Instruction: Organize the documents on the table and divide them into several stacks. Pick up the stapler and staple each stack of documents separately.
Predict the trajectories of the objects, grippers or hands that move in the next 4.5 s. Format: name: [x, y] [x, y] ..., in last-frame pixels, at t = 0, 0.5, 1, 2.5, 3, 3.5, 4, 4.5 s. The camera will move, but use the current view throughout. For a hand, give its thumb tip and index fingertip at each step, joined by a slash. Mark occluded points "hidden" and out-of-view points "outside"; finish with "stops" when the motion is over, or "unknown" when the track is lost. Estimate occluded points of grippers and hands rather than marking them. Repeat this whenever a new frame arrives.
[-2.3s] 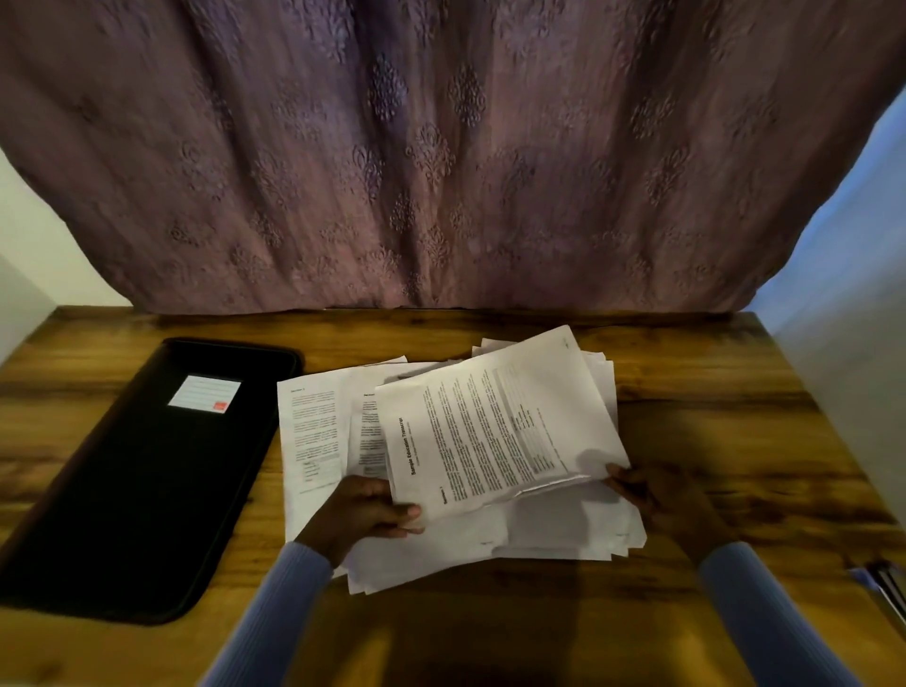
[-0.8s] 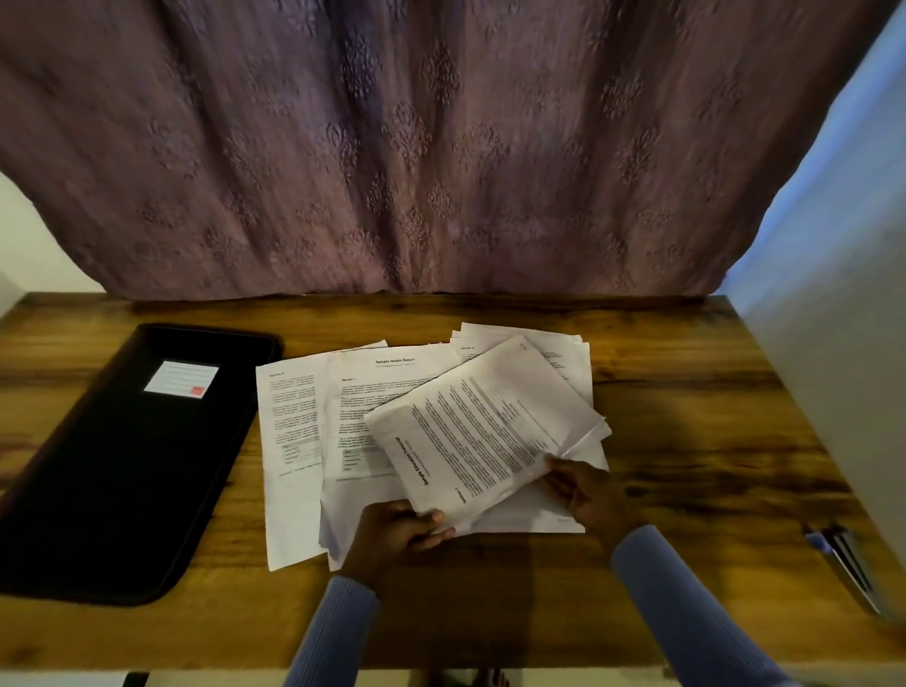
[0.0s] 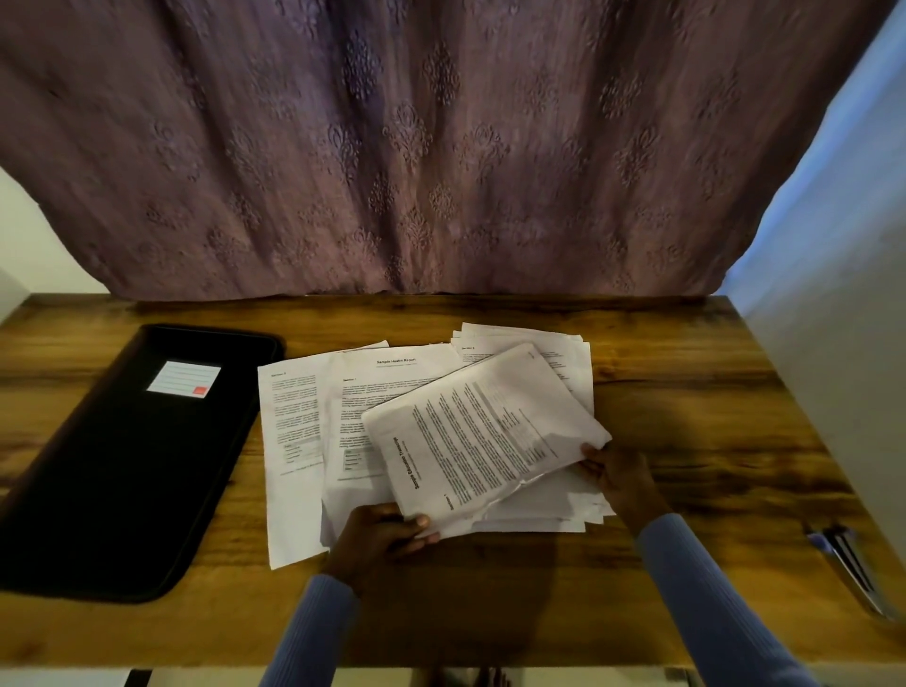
stack of printed transcript pages: [484, 436] [487, 437] [485, 437] [511, 428] [522, 434] stops
blue and silver stapler: [849, 567] [849, 567] [849, 567] [849, 567] [667, 503] [540, 521] [543, 570] [524, 559]
left hand: [428, 526]/[429, 507] [434, 528]/[429, 508] [432, 526]/[423, 502] [479, 525]/[486, 534] [499, 537]/[496, 531] [487, 533]/[482, 519] stops
right hand: [579, 447]/[582, 441] [581, 443]/[584, 440] [578, 442]/[584, 439] [761, 549]/[803, 517] [670, 514]/[692, 472] [534, 505]/[524, 504] [520, 529]/[507, 541] [509, 533]/[502, 551]

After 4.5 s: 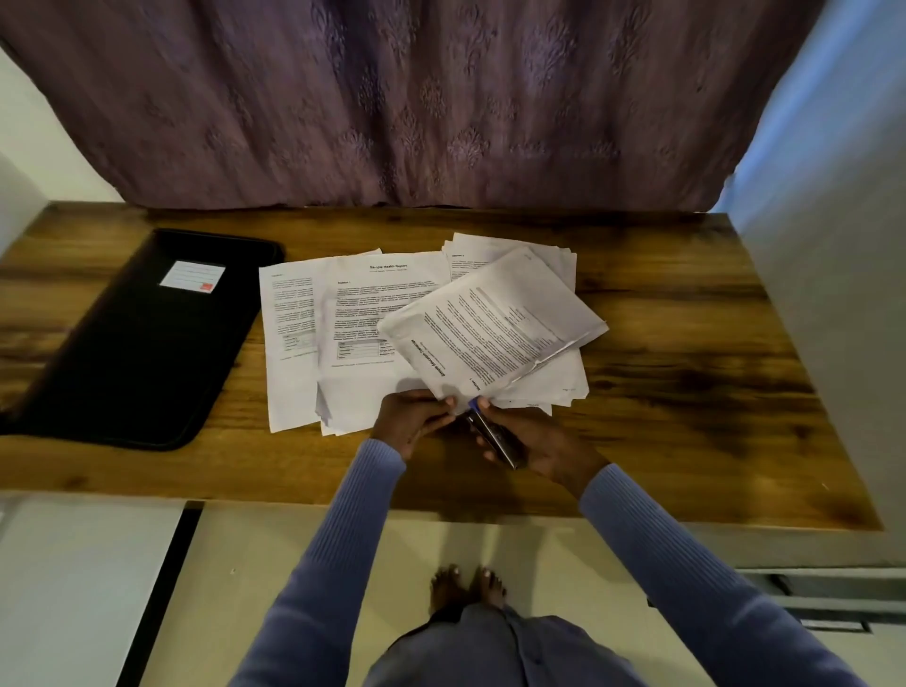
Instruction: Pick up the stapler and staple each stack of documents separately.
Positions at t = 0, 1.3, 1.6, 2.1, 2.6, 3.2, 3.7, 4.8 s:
blue and silver stapler: [491, 433] [485, 435] [483, 436] [482, 432] [488, 439] [490, 439] [489, 441] [511, 380]
left hand: [456, 403]/[452, 392] [471, 394]/[470, 399] [475, 391]/[467, 392] [454, 396]/[451, 394] [481, 398]/[474, 394] [480, 401]/[472, 391] [480, 403]/[469, 390] [433, 397]/[425, 370]
right hand: [475, 403]/[470, 421] [460, 399]/[459, 409] [459, 400]/[455, 406] [457, 402]/[459, 410] [460, 406]/[460, 406] [462, 407]/[461, 404] [461, 408]/[459, 408] [482, 329]/[480, 343]

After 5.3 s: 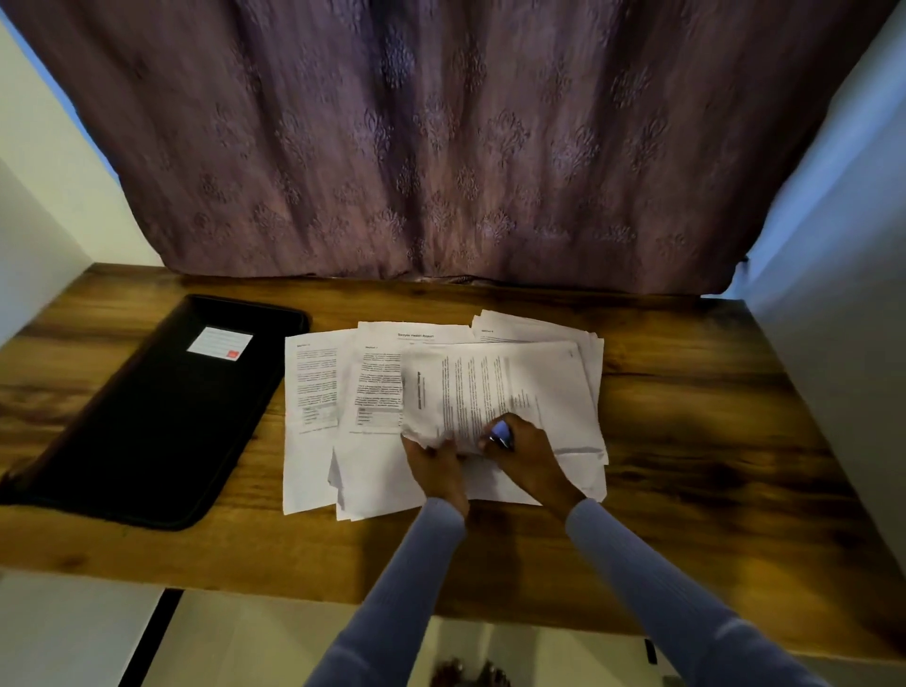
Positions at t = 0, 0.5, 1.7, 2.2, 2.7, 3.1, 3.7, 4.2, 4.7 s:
stack of printed transcript pages: [498, 398] [472, 419] [500, 426] [666, 443] [672, 449] [663, 455] [666, 442] stops
blue and silver stapler: [501, 435] [530, 363] [589, 422] [778, 431] [766, 432] [773, 470] [802, 503] [820, 516] hidden
stack of printed health report pages: [379, 418] [379, 418] [379, 418] [379, 418] [379, 418] [379, 418] [379, 418] [379, 418] [375, 359]
left hand: [456, 425]/[422, 409] [396, 387]/[397, 367] [438, 428]/[441, 405] [602, 434]/[614, 410] [605, 444]/[602, 424] [609, 446]/[604, 422] [616, 463]/[615, 446] [490, 437]/[492, 419] [401, 439]/[403, 419]
right hand: [483, 443]/[488, 434] [506, 370]/[519, 356] [561, 434]/[567, 422] [736, 431]/[740, 429] [731, 437]/[740, 432] [756, 472]/[763, 466] [801, 510]/[793, 501] [538, 433]/[541, 409] [418, 464]/[419, 428]

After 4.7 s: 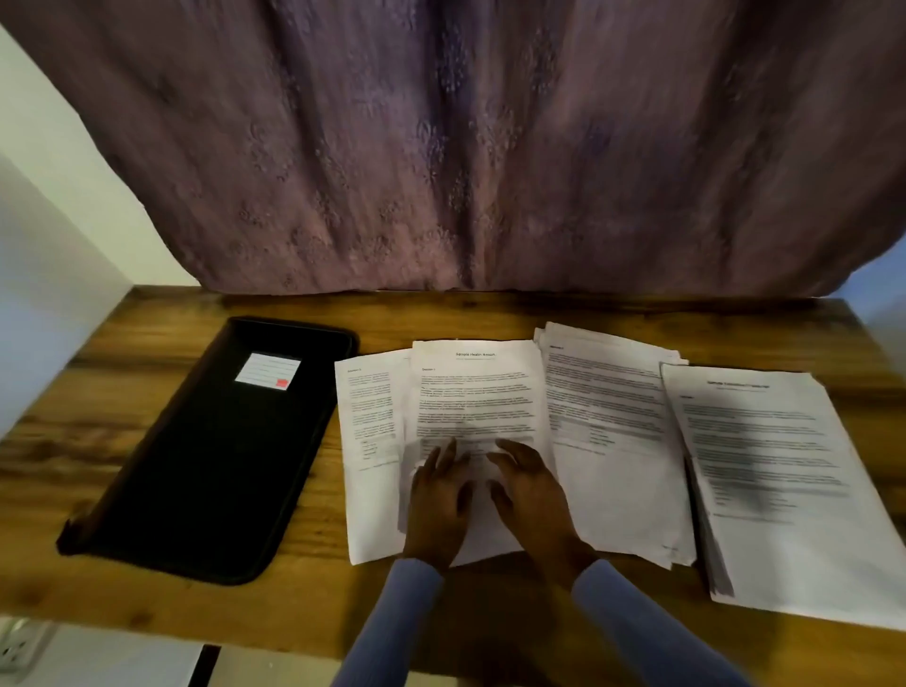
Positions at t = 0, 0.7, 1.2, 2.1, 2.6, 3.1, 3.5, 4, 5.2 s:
stack of printed health report pages: [478, 436] [481, 447] [521, 449] [525, 449] [519, 450] [514, 454] [510, 454] [506, 454] [489, 450]
left hand: [471, 479]/[470, 454] [448, 480]/[434, 435] [431, 431]/[433, 412] [431, 439]/[408, 431] [423, 405]/[434, 402] [411, 426]/[402, 420] [405, 432]/[408, 423] [383, 411]/[413, 413] [365, 408]/[399, 415]
right hand: [490, 505]/[489, 465] [500, 490]/[494, 464] [444, 436]/[464, 416] [461, 432]/[458, 415] [431, 418]/[447, 423] [451, 412]/[450, 394] [443, 409]/[451, 410] [424, 410]/[441, 416] [428, 406]/[436, 384]

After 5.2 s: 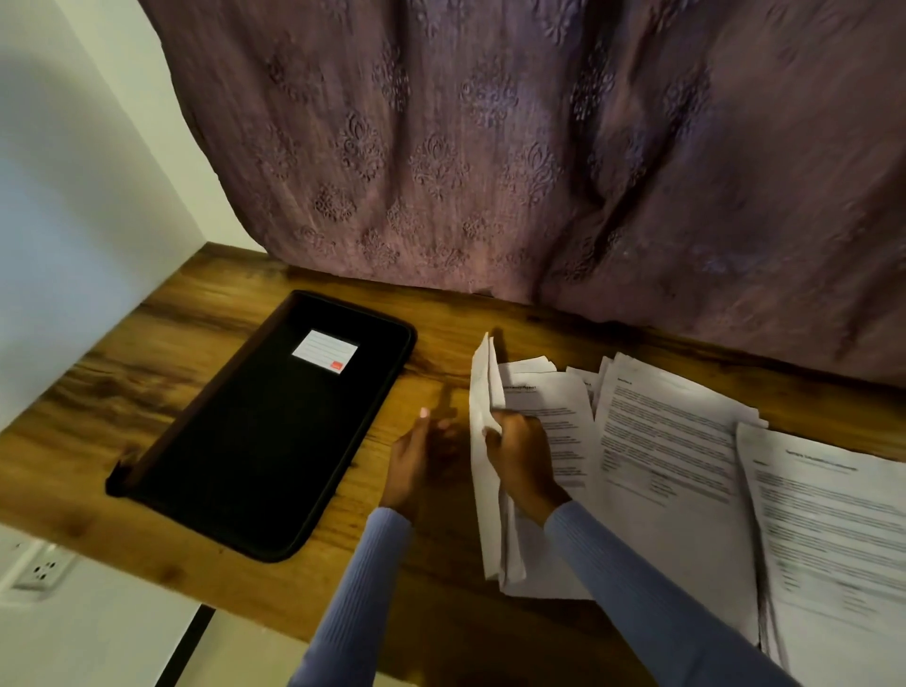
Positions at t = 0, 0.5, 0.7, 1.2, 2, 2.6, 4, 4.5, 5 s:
stack of printed health report pages: [545, 479] [501, 468] [477, 446] [660, 464] [736, 535] [720, 528] [706, 524] stops
left hand: [426, 411]/[455, 424] [456, 446]/[452, 427] [432, 438]/[425, 421] [576, 423]/[573, 415] [666, 512]/[673, 480] [609, 459]/[598, 446] [601, 462]/[594, 444] [591, 452]/[597, 448] [578, 454]/[585, 446]
right hand: [487, 420]/[497, 398] [470, 449]/[474, 405] [488, 455]/[484, 422] [571, 430]/[598, 423] [647, 444]/[643, 445] [658, 461]/[655, 443] [663, 449]/[658, 441] [649, 457]/[653, 438] [650, 456]/[651, 437]

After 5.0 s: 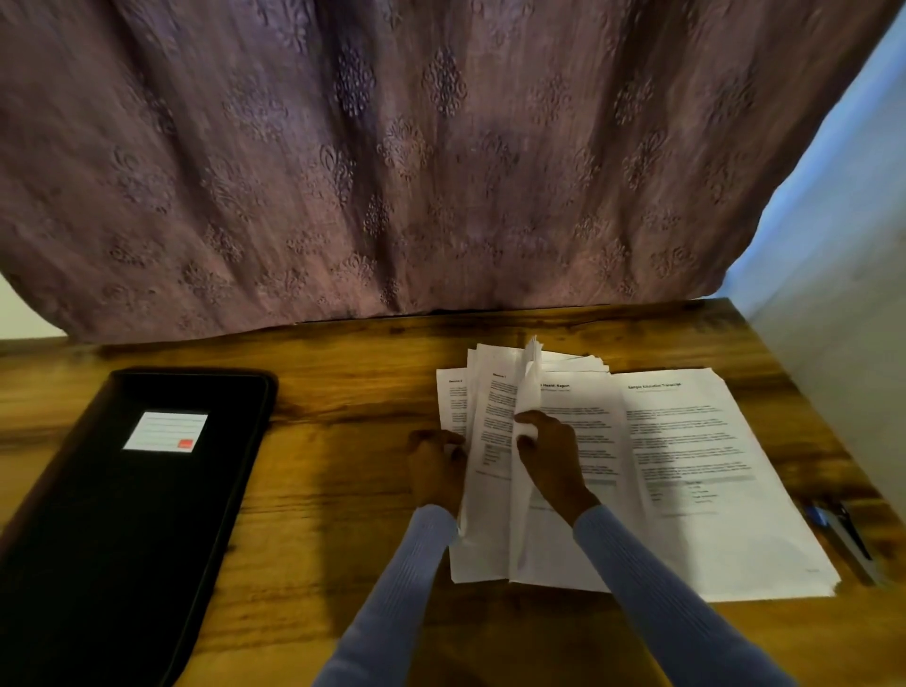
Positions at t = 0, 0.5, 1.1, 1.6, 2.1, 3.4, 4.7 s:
stack of printed health report pages: [573, 476] [569, 477] [485, 472] [453, 443] [458, 409] [455, 400] [424, 427]
left hand: [461, 450]/[466, 441] [487, 445]/[477, 436] [414, 414]/[433, 428] [398, 424]/[399, 413] [404, 400]/[397, 372] [404, 399]/[391, 380] [251, 432]/[315, 418]
right hand: [519, 432]/[517, 414] [514, 441]/[511, 418] [423, 440]/[430, 408] [493, 411]/[527, 363] [499, 392]/[513, 344] [485, 414]/[501, 372] [498, 407]/[515, 384]

